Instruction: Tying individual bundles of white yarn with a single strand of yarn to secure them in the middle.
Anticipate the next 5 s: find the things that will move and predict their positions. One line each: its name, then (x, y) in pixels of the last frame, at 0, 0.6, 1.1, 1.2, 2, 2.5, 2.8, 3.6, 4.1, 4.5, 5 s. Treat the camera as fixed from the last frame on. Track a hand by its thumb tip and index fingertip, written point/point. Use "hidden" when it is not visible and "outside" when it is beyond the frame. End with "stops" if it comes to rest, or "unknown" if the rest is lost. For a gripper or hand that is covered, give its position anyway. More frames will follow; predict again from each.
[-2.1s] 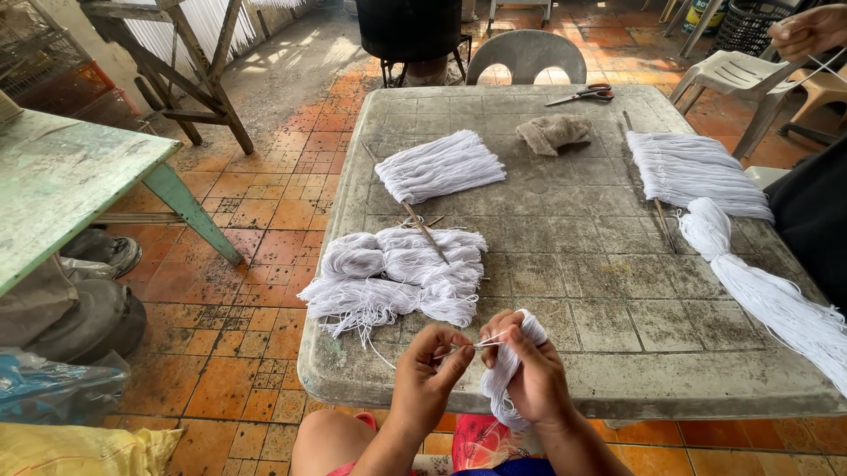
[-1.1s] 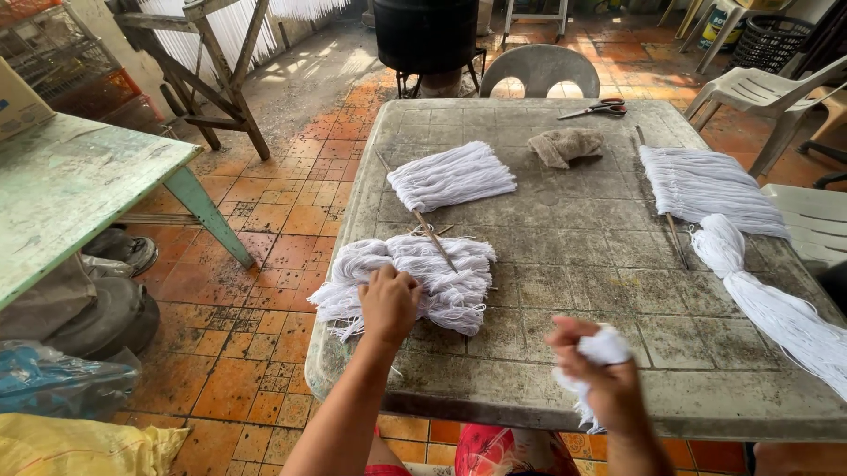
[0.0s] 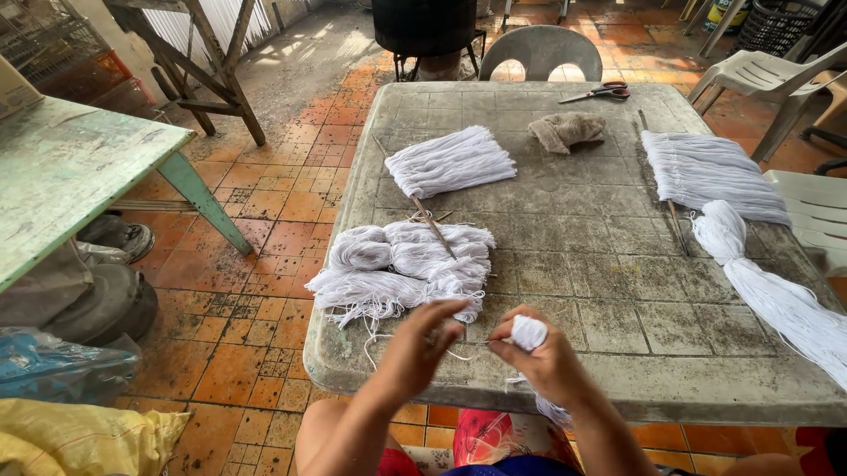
white yarn bundle: (532, 346) (536, 342) (514, 346) (542, 357) (567, 367) (566, 370) (574, 380) (530, 360) (509, 382) (499, 368) (509, 366)
white yarn strand: (463, 357) (499, 327) (403, 360) (486, 336) (477, 329) (486, 335) (504, 333) (417, 346) (407, 343) (474, 340) (473, 341)
left hand: (461, 328)/(470, 301) (465, 335)/(467, 336) (492, 357)/(499, 322) (462, 345)/(462, 356) (396, 332)/(393, 329) (435, 353)/(430, 351) (426, 345)/(425, 337) (494, 358)/(493, 335) (494, 385)/(498, 389) (468, 344)/(465, 341) (466, 347)/(464, 347)
right hand: (495, 351)/(492, 343) (502, 355)/(503, 306) (480, 356)/(473, 349) (517, 338)/(512, 342) (566, 320)/(561, 330) (563, 324)/(561, 331) (590, 334)/(590, 333) (490, 354)/(487, 346) (481, 360)/(464, 365) (476, 354)/(476, 356) (478, 340)/(481, 339)

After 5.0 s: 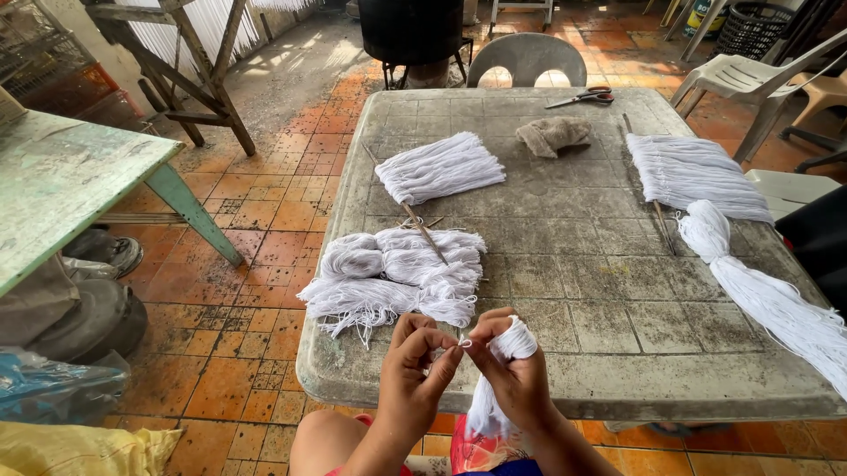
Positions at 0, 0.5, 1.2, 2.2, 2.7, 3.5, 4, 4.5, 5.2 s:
white yarn bundle: (500, 368) (492, 366) (604, 319) (680, 336) (609, 355) (608, 356) (539, 352) (550, 356) (565, 364)
left hand: (458, 350)/(456, 350) (468, 351)/(472, 355) (437, 312)/(436, 309) (441, 316)/(441, 310) (443, 320)/(444, 312) (441, 320)/(442, 314) (496, 357)/(502, 313) (427, 345)/(414, 357) (379, 357)/(379, 353)
right hand: (469, 343)/(473, 341) (506, 336)/(504, 349) (582, 298)/(574, 303) (680, 298)/(679, 296) (544, 339)/(543, 338) (539, 340)/(539, 337) (483, 345)/(484, 335) (529, 325)/(525, 324) (559, 317)/(555, 319)

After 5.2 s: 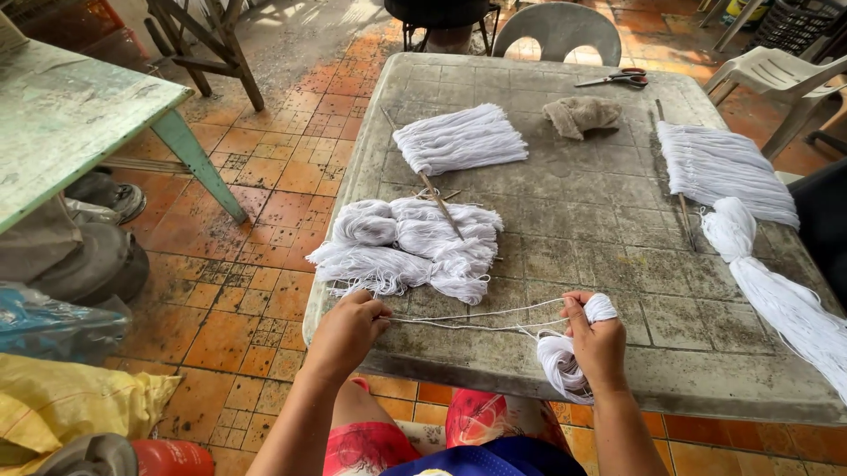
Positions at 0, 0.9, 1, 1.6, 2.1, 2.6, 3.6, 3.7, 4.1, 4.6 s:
white yarn bundle: (572, 346) (578, 343) (585, 342) (512, 343) (527, 356) (488, 357) (508, 350) (496, 366) (646, 322) (537, 280)
white yarn strand: (474, 316) (494, 308) (498, 301) (408, 314) (472, 330) (469, 323) (486, 333) hidden hidden hidden
left hand: (387, 324)/(386, 320) (408, 319)/(405, 315) (389, 310)/(391, 311) (475, 335)/(485, 308) (469, 332)/(465, 332) (469, 325)/(464, 323) (478, 330)/(478, 334) (478, 332)/(478, 333) (450, 297)/(448, 299) (449, 291)/(450, 270)
right hand: (571, 300)/(566, 302) (591, 297)/(592, 277) (612, 296)/(607, 270) (470, 339)/(477, 304) (486, 335)/(506, 307) (479, 332)/(480, 323) (522, 329)/(516, 341) (472, 393)/(453, 290) (731, 282)/(754, 245) (482, 273)/(486, 273)

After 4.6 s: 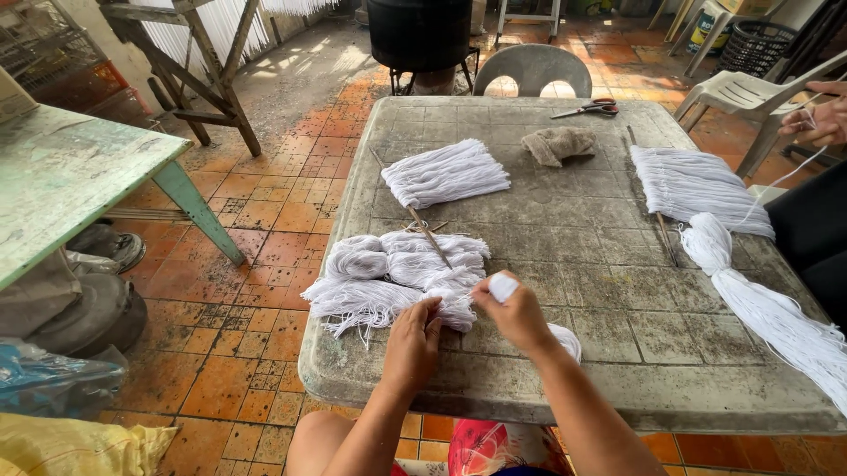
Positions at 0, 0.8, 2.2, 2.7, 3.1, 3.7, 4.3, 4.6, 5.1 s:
white yarn bundle: (523, 304) (524, 364) (559, 374) (518, 369) (510, 381) (485, 375) (496, 373) (492, 370) (500, 383)
white yarn strand: hidden (484, 330) (492, 340) (463, 365) (466, 359) (458, 345) (462, 345) (475, 349) (485, 358)
left hand: (439, 320)/(439, 300) (472, 342)/(479, 350) (414, 367)/(413, 359) (462, 365)/(470, 337) (466, 362)/(461, 364) (452, 347)/(449, 345) (461, 352)/(458, 354) (463, 352)/(463, 353) (474, 349)/(473, 351)
right hand: (470, 301)/(474, 301) (518, 327)/(510, 329) (574, 333)/(573, 331) (477, 369)/(480, 363) (476, 361)/(472, 356) (467, 353)/(464, 357) (472, 347)/(468, 348) (504, 341)/(500, 348) (491, 375)/(483, 389)

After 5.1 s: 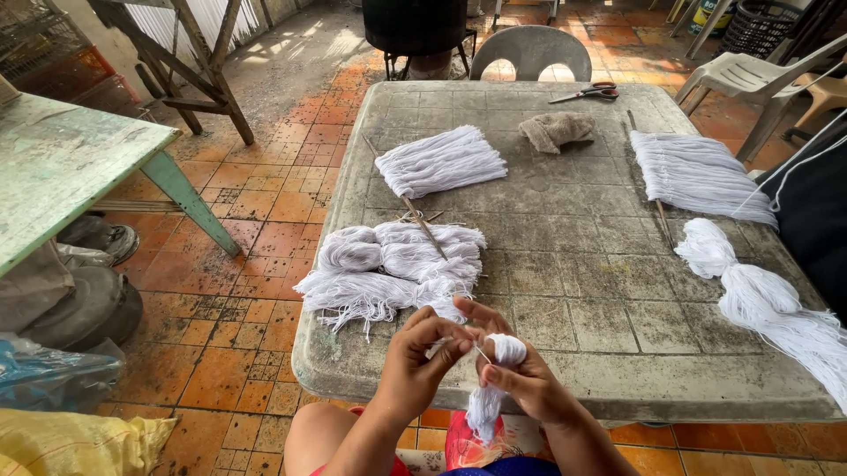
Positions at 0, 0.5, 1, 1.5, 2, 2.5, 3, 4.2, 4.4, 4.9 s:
white yarn bundle: (495, 377) (503, 379) (498, 389) (548, 325) (526, 308) (549, 335) (529, 355) (532, 359) (532, 359) (559, 355)
white yarn strand: (480, 352) (500, 369) (473, 386) hidden hidden hidden hidden hidden hidden hidden
white yarn strand: hidden hidden hidden hidden (471, 268) (575, 318) (457, 333) (440, 356) (440, 358) (462, 348)
left hand: (469, 342)/(468, 344) (488, 371)/(493, 356) (487, 358)/(483, 353) (432, 309)/(435, 288) (430, 317)/(429, 288) (469, 336)/(463, 299) (404, 340)/(398, 358) (366, 371)/(359, 375) (367, 375)/(358, 378) (370, 370)/(361, 359)
right hand: (486, 369)/(478, 383) (514, 369)/(511, 391) (470, 429)/(471, 419) (522, 294)/(518, 281) (514, 251)/(511, 255) (500, 348)/(492, 336) (524, 335)/(524, 332) (540, 325)/(536, 311) (538, 326)/(534, 312) (556, 328)/(551, 292)

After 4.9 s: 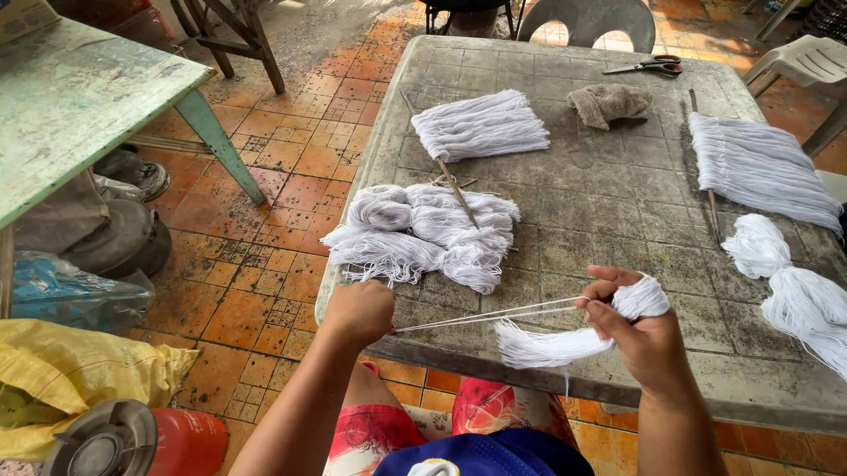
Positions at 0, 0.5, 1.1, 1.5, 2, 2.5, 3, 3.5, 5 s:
white yarn bundle: (592, 335) (560, 329) (529, 316) (518, 342) (525, 335) (524, 334) (521, 339) (575, 339) (576, 319)
white yarn strand: (487, 316) (470, 342) (496, 314) (492, 304) (493, 309) (499, 312) (505, 314) (535, 299) hidden
left hand: (390, 327)/(382, 315) (453, 287)/(471, 276) (502, 317)/(499, 318) (480, 300)/(478, 295) (487, 309)/(483, 312) (489, 310)/(482, 314) (499, 314)/(495, 319) (485, 298)/(484, 301) (528, 310)/(529, 271)
right hand: (592, 307)/(591, 271) (507, 321)/(517, 284) (505, 305)/(502, 304) (498, 310)/(496, 309) (502, 305)/(504, 305) (518, 310)/(511, 319) (540, 316)/(538, 320) (624, 296)/(614, 275) (534, 327)/(525, 316)

